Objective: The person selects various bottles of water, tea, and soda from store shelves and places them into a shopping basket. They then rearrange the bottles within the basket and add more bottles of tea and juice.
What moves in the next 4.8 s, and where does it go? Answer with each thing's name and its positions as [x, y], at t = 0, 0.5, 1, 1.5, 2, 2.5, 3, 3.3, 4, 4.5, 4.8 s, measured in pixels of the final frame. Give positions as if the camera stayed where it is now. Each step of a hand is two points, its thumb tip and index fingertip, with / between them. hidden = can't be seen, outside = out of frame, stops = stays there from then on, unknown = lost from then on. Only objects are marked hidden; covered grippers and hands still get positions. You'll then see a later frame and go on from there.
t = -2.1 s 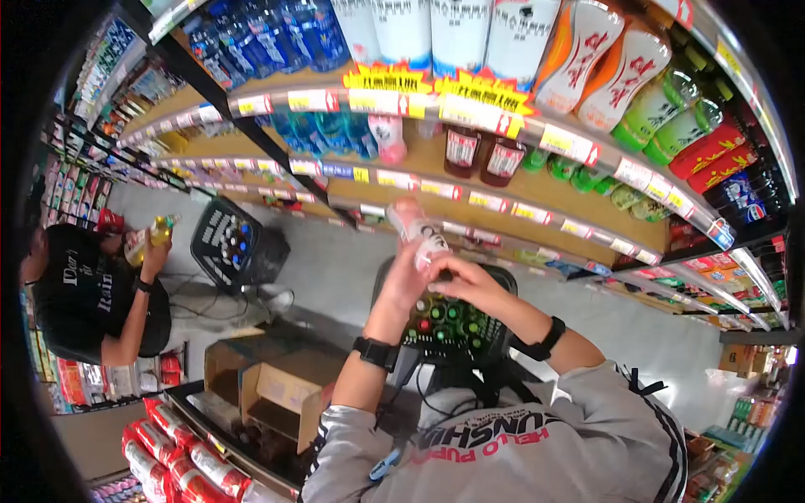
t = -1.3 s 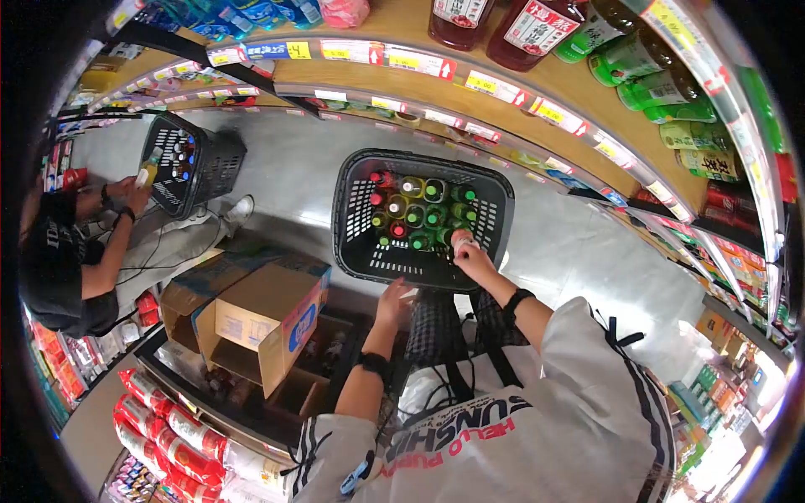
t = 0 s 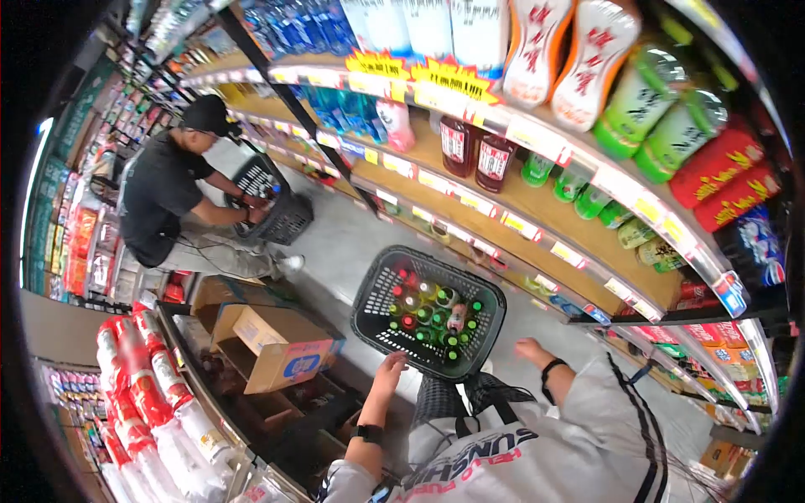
teal sports drink bottle: [369, 118] [369, 118] [369, 118] [369, 118] [369, 118] [369, 118] [369, 118] [369, 118] [353, 127] [365, 325] [384, 352]
left hand: [403, 359]/[405, 352] outside outside outside outside unknown
right hand: [514, 346]/[513, 348] [579, 347]/[577, 349] [552, 370]/[550, 372] [558, 374]/[559, 378] [546, 352]/[546, 355] [537, 350]/[539, 355] [434, 263]/[432, 264] [355, 144]/[357, 127] [320, 122]/[326, 112] [338, 312]/[337, 306] [371, 349]/[374, 336]

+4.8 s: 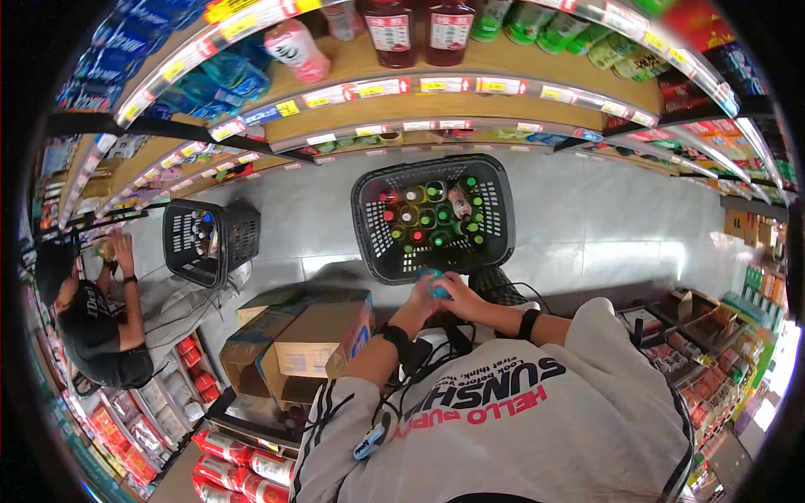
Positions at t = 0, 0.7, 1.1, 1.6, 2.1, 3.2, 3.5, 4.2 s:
teal sports drink bottle: [436, 285] [471, 203] [458, 192] stops
teal sports drink bottle: [239, 75] [239, 75] [239, 75] [239, 75] [239, 75] [239, 75] [234, 78] [255, 90]
left hand: [431, 275]/[442, 277] [441, 296]/[435, 292] [468, 324]/[466, 321] [462, 309]/[456, 303] [483, 262]/[472, 245] [249, 202]/[253, 183] [203, 108]/[200, 92] [205, 124]/[219, 113]
right hand: [437, 297]/[431, 282] [470, 211]/[474, 212] [461, 201]/[462, 198] [496, 246]/[499, 245] [600, 196]/[597, 193] [304, 198]/[297, 181] [200, 105]/[193, 74] [201, 104]/[203, 84]

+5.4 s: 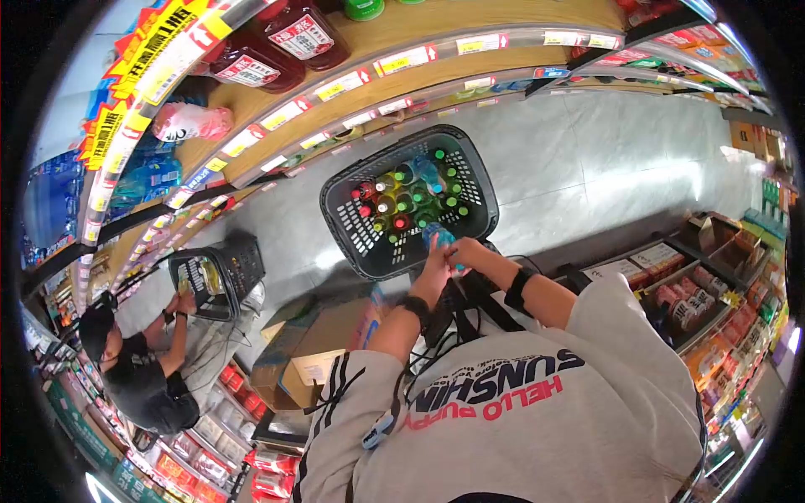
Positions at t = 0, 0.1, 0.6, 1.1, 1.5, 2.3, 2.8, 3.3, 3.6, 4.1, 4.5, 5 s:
teal sports drink bottle: [443, 245] [446, 232] [467, 218] [457, 221] [448, 219] stops
left hand: [448, 254]/[441, 236] [449, 239]/[448, 230] [422, 265]/[424, 257] [429, 283]/[434, 279] [408, 307]/[411, 305] [430, 403]/[424, 390] [386, 392]/[384, 376] [374, 376]/[370, 363] [377, 377]/[373, 359] [359, 430]/[350, 412] [345, 420]/[337, 406] [359, 415]/[354, 401]
right hand: [447, 262]/[446, 262] [451, 252]/[451, 253] [468, 228]/[470, 229] [475, 231]/[473, 226] [499, 232]/[500, 225] [496, 254]/[490, 242] [395, 337]/[387, 323] [369, 334]/[375, 319] [365, 330]/[371, 318] [363, 323]/[362, 318] [381, 309]/[384, 303] [488, 283]/[493, 284]

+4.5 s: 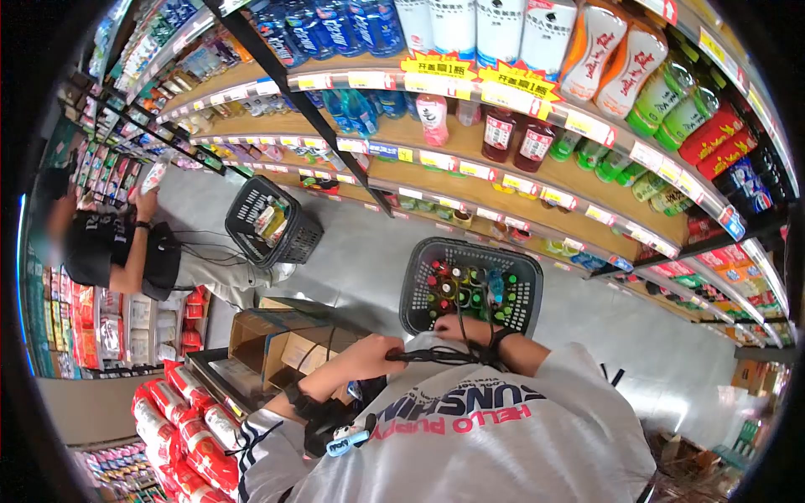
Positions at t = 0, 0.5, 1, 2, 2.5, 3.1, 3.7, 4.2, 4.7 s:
teal sports drink bottle: [361, 113] [361, 113] [361, 113] [361, 113] [361, 113] [361, 113] [360, 117] [379, 183] [447, 332]
left hand: [402, 367]/[400, 355] [406, 376]/[405, 366] [406, 385]/[407, 377] [391, 385]/[394, 376] [380, 384]/[382, 373] [329, 221]/[340, 211] [330, 101]/[340, 103] [360, 179]/[376, 178] [449, 317]/[448, 314]
right hand: [441, 333]/[442, 332] [524, 360]/[523, 366] [531, 340]/[534, 342] [527, 385]/[526, 385] [388, 339]/[380, 333] [352, 250]/[351, 250] [345, 85]/[336, 90] [360, 204]/[365, 203] [441, 331]/[443, 316]

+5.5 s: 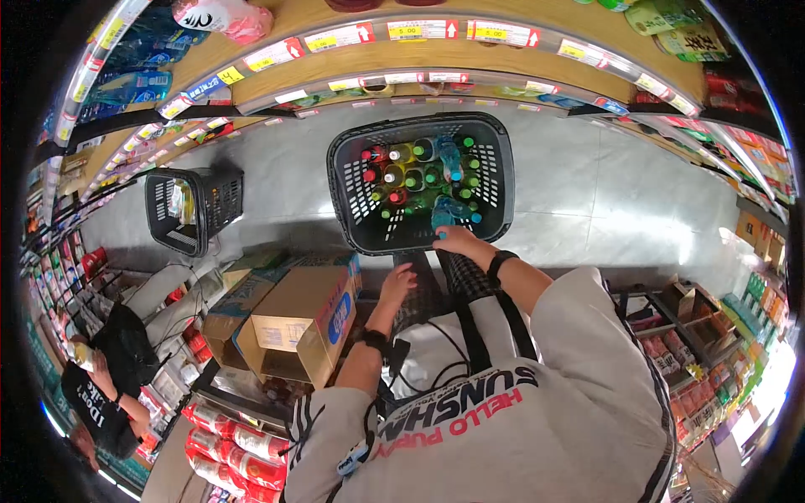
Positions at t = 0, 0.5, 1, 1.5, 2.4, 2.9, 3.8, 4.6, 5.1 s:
teal sports drink bottle: [443, 219] [439, 201] [449, 204] stops
teal sports drink bottle: [133, 91] [133, 91] [133, 91] [133, 91] [133, 91] [133, 91] [146, 84] [273, 206] [402, 242]
left hand: [408, 272]/[410, 263] [406, 285]/[409, 282] [397, 292]/[399, 288] [382, 324]/[387, 324] [303, 313]/[312, 293] [231, 271]/[245, 254] [125, 68]/[116, 67] [241, 237]/[235, 216] [398, 264]/[415, 244]
right hand: [434, 247]/[438, 233] [442, 224]/[443, 217] [465, 230]/[461, 216] [483, 251]/[485, 248] [498, 240]/[498, 247] [464, 232]/[464, 238] [232, 205]/[233, 193] [222, 240]/[243, 212] [402, 247]/[406, 235]

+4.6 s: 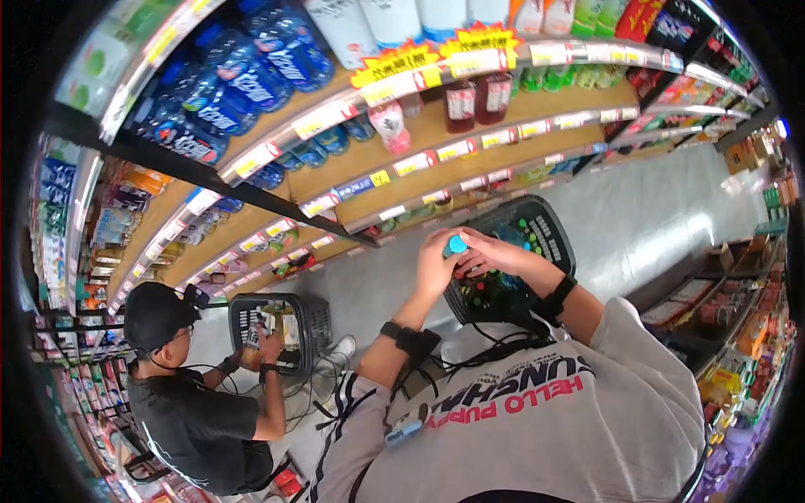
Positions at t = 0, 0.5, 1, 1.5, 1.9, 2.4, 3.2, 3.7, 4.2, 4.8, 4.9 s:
teal sports drink bottle: [457, 248] [518, 287] [527, 271] [503, 256] [509, 265] [509, 265] [509, 265] hidden hidden hidden hidden
left hand: [460, 250]/[458, 233] [532, 284]/[537, 267] [533, 300]/[531, 294] [525, 316]/[525, 317] [518, 323]/[519, 320] [496, 303]/[497, 300] [523, 287]/[518, 275] [667, 250]/[664, 236] [640, 270]/[638, 259] [578, 274]/[578, 265] [558, 280]/[558, 270]
right hand: [466, 236]/[455, 238] [529, 275]/[525, 273] [535, 276]/[534, 277] [523, 261]/[519, 261] [540, 275]/[539, 272] [591, 289]/[588, 289] [733, 224]/[727, 214] unknown

